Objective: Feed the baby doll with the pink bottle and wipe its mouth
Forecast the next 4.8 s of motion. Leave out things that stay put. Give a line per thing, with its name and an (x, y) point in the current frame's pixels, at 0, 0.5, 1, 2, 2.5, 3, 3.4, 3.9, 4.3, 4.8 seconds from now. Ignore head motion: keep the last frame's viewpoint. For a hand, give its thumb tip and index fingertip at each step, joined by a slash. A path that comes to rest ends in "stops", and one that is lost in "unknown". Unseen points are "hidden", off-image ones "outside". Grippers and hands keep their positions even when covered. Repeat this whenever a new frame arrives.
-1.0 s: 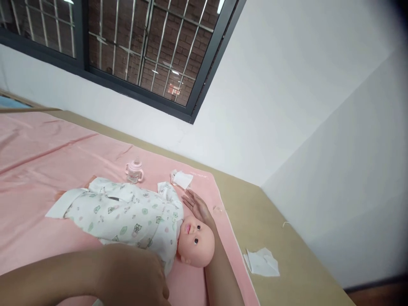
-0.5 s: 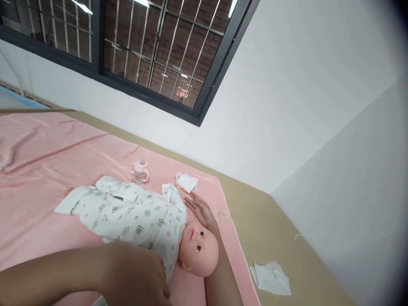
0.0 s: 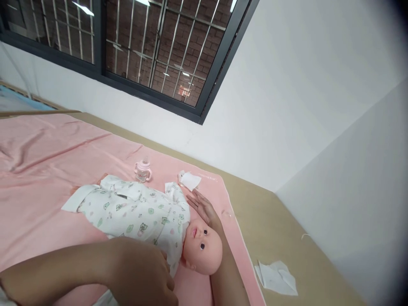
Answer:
white tissue: (191, 180) (193, 187) (207, 200) (182, 225) (180, 251) (182, 246) (184, 246) (184, 240) (185, 237) (187, 235)

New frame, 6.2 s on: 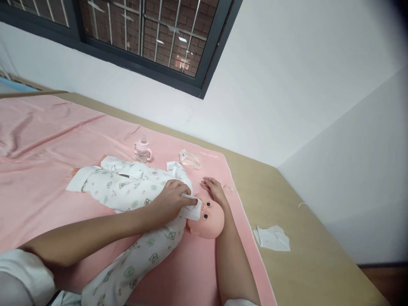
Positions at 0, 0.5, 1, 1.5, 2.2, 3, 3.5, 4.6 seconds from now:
white tissue: (193, 209) (189, 209) (189, 207) (189, 203) (191, 203) (193, 206) (193, 207) (181, 179)
left hand: (177, 200)/(196, 204) (179, 203)/(193, 212) (179, 203)/(194, 210) (181, 198)/(189, 202) (184, 198)/(193, 199) (181, 199)/(198, 203) (180, 201)/(199, 203) (180, 181)/(180, 163)
right hand: (205, 180)/(204, 178) (205, 180)/(204, 178) (205, 180)/(204, 178) (205, 180)/(204, 178) (205, 180)/(204, 178) (205, 180)/(204, 178) (206, 180)/(204, 178) (190, 172)/(182, 170)

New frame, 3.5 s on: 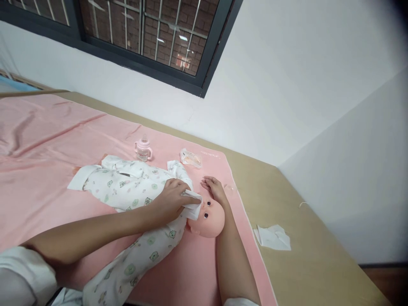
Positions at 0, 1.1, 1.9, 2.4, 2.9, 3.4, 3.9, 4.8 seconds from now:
white tissue: (193, 206) (182, 178) (191, 151) (193, 157) stops
pink baby bottle with handles: (144, 150) (144, 150) (144, 150) (144, 150) (144, 150) (144, 150) (145, 149) (169, 159)
clear bottle cap: (229, 188) (229, 188) (229, 188) (229, 188) (229, 188) (231, 190) (231, 189) (222, 164)
left hand: (181, 200)/(200, 202) (180, 180)/(181, 162) (125, 122)/(128, 118) (127, 125)/(131, 119) (134, 133)/(133, 120) (136, 141)/(131, 129) (147, 153)/(144, 145) (166, 167)/(178, 141)
right hand: (206, 179)/(205, 177) (191, 171)/(183, 168) (200, 158)/(197, 147) (214, 161)/(211, 153) (227, 189)/(239, 182) (227, 188)/(239, 185) (228, 189)/(238, 185) (224, 164)/(228, 155)

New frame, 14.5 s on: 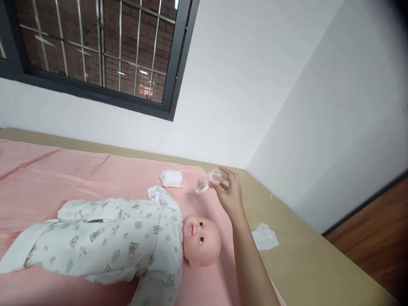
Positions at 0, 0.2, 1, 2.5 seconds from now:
pink baby bottle with handles: (206, 182) (191, 186) (159, 215) (132, 177)
clear bottle cap: (219, 176) (209, 181) (179, 206) (214, 186)
right hand: (213, 182)/(218, 169) (203, 188)/(209, 171) (166, 226)/(171, 191) (209, 187)/(211, 179)

